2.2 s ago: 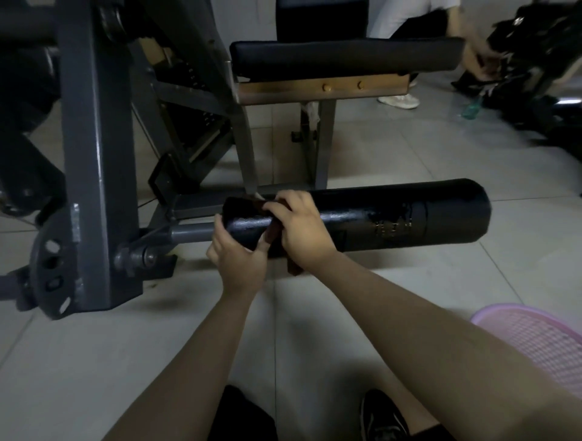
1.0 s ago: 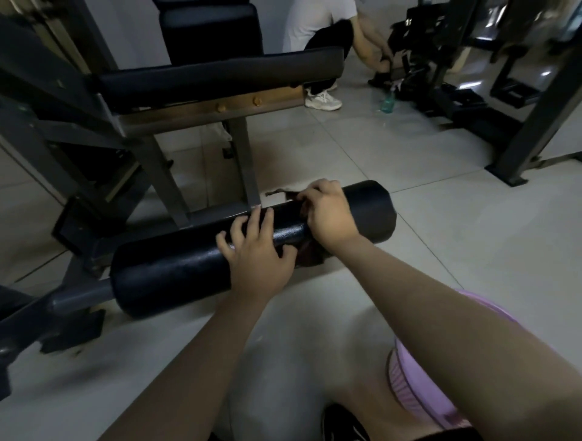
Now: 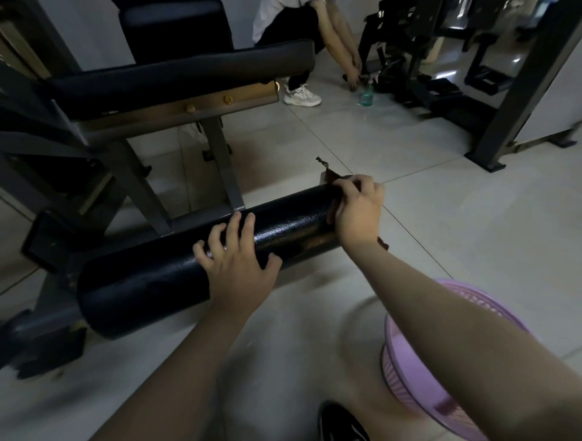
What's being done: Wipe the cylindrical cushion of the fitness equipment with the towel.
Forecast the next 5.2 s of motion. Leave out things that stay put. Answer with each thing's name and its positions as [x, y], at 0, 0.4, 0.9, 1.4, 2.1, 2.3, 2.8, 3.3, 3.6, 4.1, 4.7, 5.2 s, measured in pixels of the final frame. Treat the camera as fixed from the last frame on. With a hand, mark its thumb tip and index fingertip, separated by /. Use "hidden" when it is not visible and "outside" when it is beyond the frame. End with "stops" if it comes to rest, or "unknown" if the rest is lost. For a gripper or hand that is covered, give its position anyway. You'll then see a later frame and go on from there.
dark reddish-brown towel: [344, 200] [288, 227] [308, 231] [341, 203] [253, 225] [264, 246] [178, 283] [111, 275] [171, 275] [99, 287] [236, 228] [114, 279]
black cylindrical cushion: [232, 256] [233, 255] [232, 256] [233, 252] [245, 249] [237, 250] [253, 245] [252, 247] [251, 248] [256, 244] [253, 244] [251, 245]
left hand: [270, 255]/[246, 221] [266, 240]/[243, 207] [264, 240]/[241, 211] [265, 239]/[243, 210] [198, 266]/[161, 226] [149, 281]/[59, 280] [149, 308]/[82, 285] [142, 308]/[91, 288] [138, 298]/[85, 283] [123, 301]/[81, 286] [123, 268]/[70, 273] [99, 285]/[76, 273]
right hand: [346, 203]/[336, 188] [287, 217]/[277, 204] [277, 211]/[270, 202] [345, 186]/[337, 180] [239, 210]/[236, 206] [211, 219]/[204, 211] [92, 270]/[85, 265] [96, 260]/[79, 248] [144, 239]/[168, 218] [70, 297]/[55, 286] [238, 220]/[230, 212] [71, 293]/[77, 267]

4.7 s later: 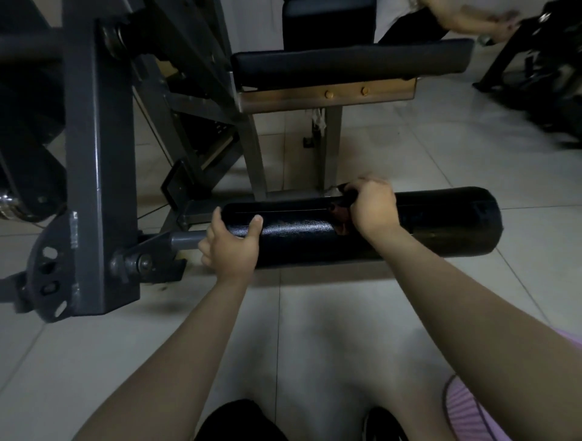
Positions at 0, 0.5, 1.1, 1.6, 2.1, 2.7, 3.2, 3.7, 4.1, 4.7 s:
dark reddish-brown towel: [348, 209] [249, 222] [333, 210] [257, 222] [263, 219] [379, 233] [340, 230] [369, 233] [440, 221] [415, 210]
left hand: [255, 216]/[216, 209] [237, 224]/[221, 210] [241, 224]/[217, 210] [245, 228]/[224, 218] [239, 230]/[220, 211] [239, 223]/[219, 211] [304, 230]/[282, 207] [325, 227]/[282, 206] [325, 212]/[295, 197] [362, 225]/[350, 198]
right hand: [353, 202]/[346, 193] [222, 222]/[226, 205] [338, 216]/[326, 194] [242, 219]/[229, 196] [270, 231]/[262, 211] [391, 222]/[382, 208] [312, 216]/[307, 198] [381, 225]/[371, 205] [464, 199]/[454, 181] [422, 205]/[414, 184]

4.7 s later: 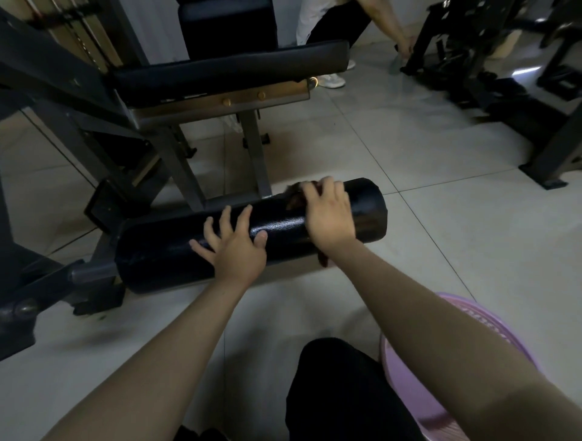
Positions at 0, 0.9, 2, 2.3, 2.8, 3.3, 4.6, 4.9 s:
dark reddish-brown towel: [309, 209] [294, 202] [355, 203] [337, 216] [224, 243] [204, 220] [172, 226] [244, 206]
black cylindrical cushion: [255, 235] [253, 237] [252, 237] [260, 233] [271, 231] stops
left hand: [260, 231]/[247, 206] [255, 219]/[245, 204] [257, 204]/[250, 202] [218, 224]/[211, 205] [165, 252]/[104, 253] [162, 242]/[105, 255] [171, 249]/[124, 262] [164, 245]/[118, 257]
right hand: [313, 204]/[306, 185] [300, 218]/[294, 195] [362, 200]/[356, 184] [306, 208]/[305, 199] [168, 242]/[160, 225] [209, 239]/[193, 220] [176, 248]/[164, 232] [244, 214]/[240, 200]

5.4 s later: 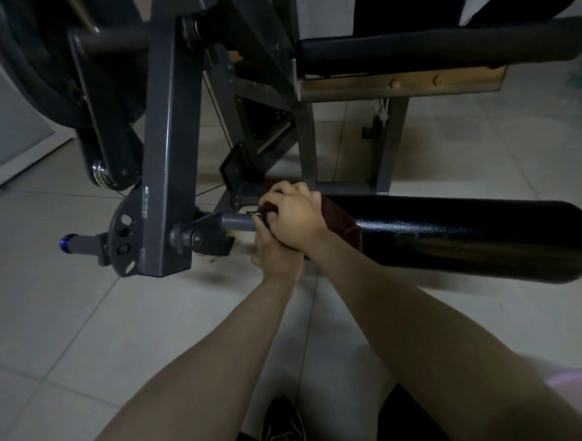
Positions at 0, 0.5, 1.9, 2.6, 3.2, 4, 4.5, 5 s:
dark reddish-brown towel: [327, 220] [377, 203] [469, 206] [519, 199] [350, 226] [414, 193] [383, 211] [299, 213]
black cylindrical cushion: [420, 235] [417, 234] [402, 232] [408, 231] [417, 232] [413, 229] [403, 224] [409, 229]
left hand: [293, 232]/[264, 214] [310, 213]/[264, 200] [374, 227]/[373, 202] [369, 206]/[376, 177] [310, 226]/[265, 202] [311, 238]/[278, 224] [307, 223]/[272, 212] [290, 246]/[281, 240]
right hand: [267, 213]/[259, 202] [388, 218]/[378, 205] [489, 228]/[477, 207] [515, 206]/[505, 192] [310, 224]/[307, 215] [414, 203]/[406, 197] [340, 190]/[338, 193] [251, 205]/[243, 190]

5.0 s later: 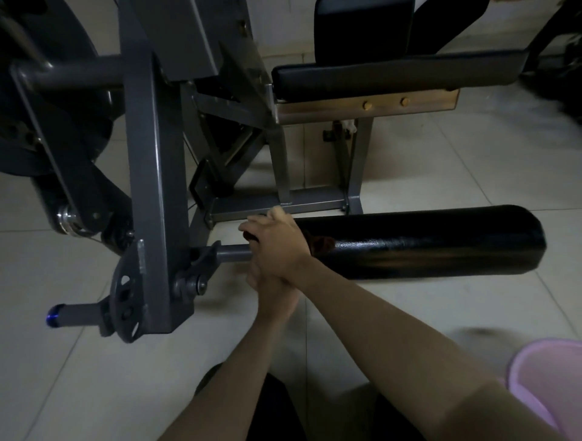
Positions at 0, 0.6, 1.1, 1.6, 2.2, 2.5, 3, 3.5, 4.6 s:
dark reddish-brown towel: [300, 241] [365, 227] [414, 221] [292, 236] [334, 228] [380, 222] [286, 230] [401, 207] [336, 233]
left hand: [293, 273]/[279, 265] [306, 248]/[268, 245] [303, 238]/[259, 235] [300, 266]/[275, 260] [318, 251]/[263, 244] [319, 249]/[267, 243] [311, 272]/[268, 259] [324, 229]/[286, 221] [324, 259]/[283, 239]
right hand: [251, 240]/[240, 225] [380, 242]/[373, 227] [408, 233]/[411, 212] [261, 243]/[254, 234] [344, 236]/[343, 228] [387, 237]/[388, 227] [267, 241]/[267, 233] [397, 217]/[394, 216] [331, 254]/[330, 231]

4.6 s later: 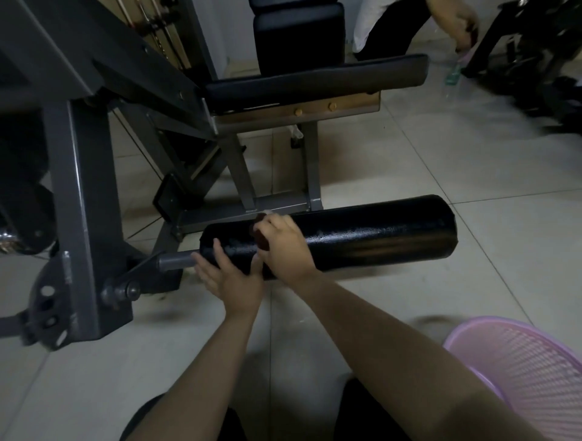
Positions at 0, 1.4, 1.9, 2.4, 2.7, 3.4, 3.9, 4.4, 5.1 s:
dark reddish-brown towel: [266, 233] [243, 232] [220, 231] [242, 229] [339, 208] [396, 193] [415, 204] [415, 208] [213, 253]
black cylindrical cushion: [329, 239] [334, 239] [335, 239] [333, 238] [327, 241] [323, 242] [318, 242] [326, 239] [332, 241]
left hand: [258, 258]/[218, 242] [261, 254]/[190, 252] [245, 257]/[189, 254] [251, 250]/[202, 241] [321, 249]/[305, 232] [344, 226]/[320, 207] [340, 210]/[322, 205] [250, 256]/[221, 232] [231, 279]/[219, 260]
right hand: [262, 252]/[259, 231] [257, 246]/[253, 228] [215, 246]/[212, 225] [246, 241]/[243, 227] [342, 215]/[344, 201] [385, 205]/[390, 190] [421, 218]/[426, 202] [411, 217]/[419, 204] [203, 262]/[202, 254]

